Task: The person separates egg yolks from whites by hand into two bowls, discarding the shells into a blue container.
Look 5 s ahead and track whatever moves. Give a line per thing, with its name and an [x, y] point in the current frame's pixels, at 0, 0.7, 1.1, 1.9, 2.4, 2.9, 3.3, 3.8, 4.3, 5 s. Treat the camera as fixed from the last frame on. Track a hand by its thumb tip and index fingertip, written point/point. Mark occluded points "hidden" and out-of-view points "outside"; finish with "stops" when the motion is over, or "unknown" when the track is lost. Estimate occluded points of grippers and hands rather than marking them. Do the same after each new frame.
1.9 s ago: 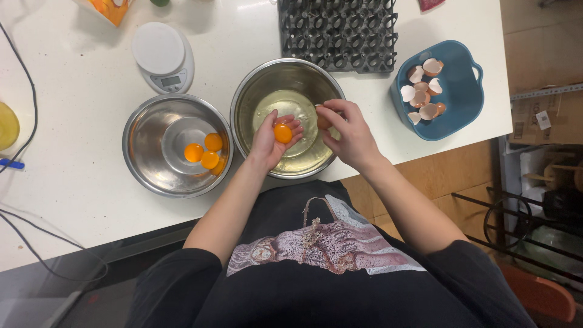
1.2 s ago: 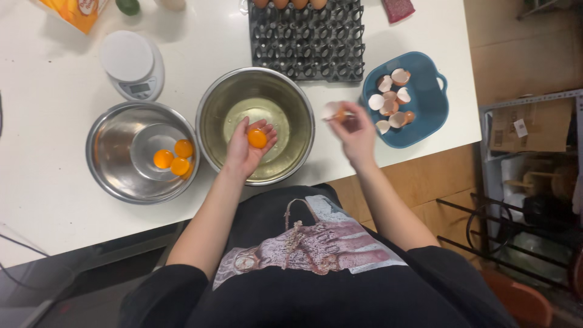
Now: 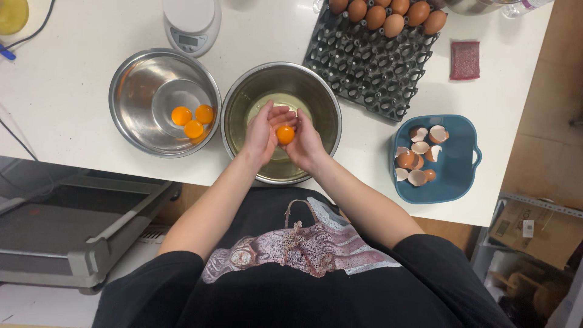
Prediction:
orange egg yolk: [285, 135] [293, 134] [294, 133] [289, 144] [278, 133] [270, 131] [269, 131] [280, 135] [290, 141] [286, 148]
left hand: [268, 102]/[286, 109] [253, 106]/[267, 106] [271, 120]/[283, 126] [274, 117]/[293, 123] [264, 111]/[284, 116] [258, 110]/[277, 115] [256, 110]/[276, 115] [266, 111]/[286, 117] [256, 104]/[275, 109] [270, 125]/[290, 129]
right hand: [301, 111]/[284, 114] [311, 112]/[290, 120] [310, 112]/[289, 119] [314, 115]/[292, 119] [333, 117]/[314, 121] [315, 125]/[307, 118] [312, 138]/[307, 120] [304, 121]/[284, 127] [310, 119]/[284, 128] [309, 120]/[288, 123]

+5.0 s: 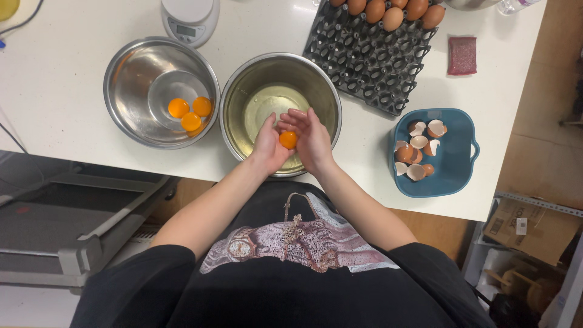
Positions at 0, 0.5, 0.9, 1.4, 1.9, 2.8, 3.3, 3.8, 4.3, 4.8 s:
orange egg yolk: [288, 139] [282, 128] [280, 121] [295, 128] [290, 137] [289, 136] [288, 133] [284, 135] [276, 119] [292, 130]
left hand: [272, 116]/[292, 120] [266, 106]/[288, 112] [272, 104]/[284, 103] [265, 103]/[277, 99] [273, 116]/[294, 120] [267, 100]/[288, 106] [269, 115]/[285, 120] [268, 114]/[291, 119] [262, 100]/[281, 103] [262, 100]/[280, 102]
right hand: [312, 111]/[291, 113] [326, 114]/[305, 118] [316, 111]/[301, 107] [313, 107]/[291, 113] [305, 110]/[287, 117] [309, 111]/[284, 114] [311, 106]/[286, 112] [321, 108]/[297, 116] [312, 116]/[297, 115] [312, 109]/[288, 114]

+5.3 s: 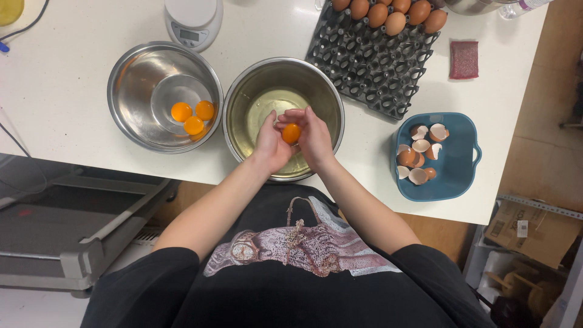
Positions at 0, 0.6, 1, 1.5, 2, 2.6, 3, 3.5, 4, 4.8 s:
orange egg yolk: [291, 133] [274, 128] [210, 107] [183, 94] stops
light brown egg: [394, 23] [394, 23] [394, 23] [394, 23] [394, 23] [394, 23] [394, 23] [386, 19] [340, 132] [369, 133]
left hand: [273, 113]/[293, 119] [257, 109]/[281, 112] [195, 89]/[212, 89] [180, 85]/[191, 86] [264, 129]/[273, 114] [307, 115]/[310, 109] [308, 115]/[312, 110] [297, 108]/[302, 104] [280, 106]/[285, 101] [281, 98]/[288, 94]
right hand: [310, 108]/[288, 114] [336, 106]/[312, 110] [308, 116]/[301, 115] [291, 122]/[286, 120] [300, 130]/[297, 127] [423, 129]/[421, 125] [377, 52]/[390, 27] [376, 26]/[395, 12] [332, 132]/[344, 122] [363, 131]/[380, 127]

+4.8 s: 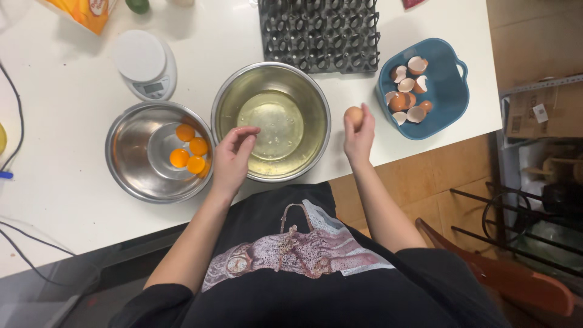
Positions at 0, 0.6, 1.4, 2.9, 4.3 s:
light brown egg: [354, 117] [276, 138] [270, 150] [269, 145] [293, 146]
orange egg yolk: hidden hidden hidden [277, 148] [293, 145]
left hand: [253, 139]/[258, 131] [273, 148]/[272, 126] [270, 160]/[262, 144] [269, 154]/[261, 140] [265, 153]/[263, 130]
right hand: [347, 119]/[362, 106] [281, 143]/[277, 133] [274, 155]/[267, 141] [279, 158]/[269, 134] [299, 157]/[291, 131]

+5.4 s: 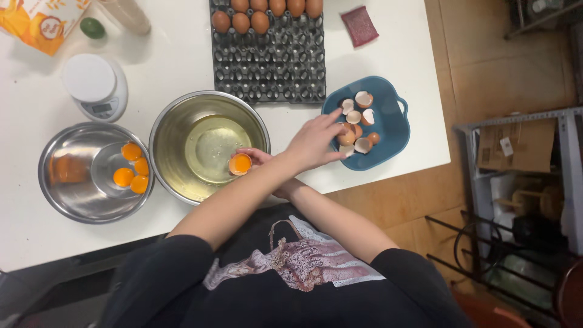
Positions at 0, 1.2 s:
light brown egg: [240, 164] [223, 153]
light brown eggshell half: [346, 137] [310, 139]
orange egg yolk: [240, 163] [215, 154]
left hand: [345, 156]/[346, 130] [207, 137]/[222, 142]
right hand: [249, 165]/[239, 151] [224, 167]/[218, 142]

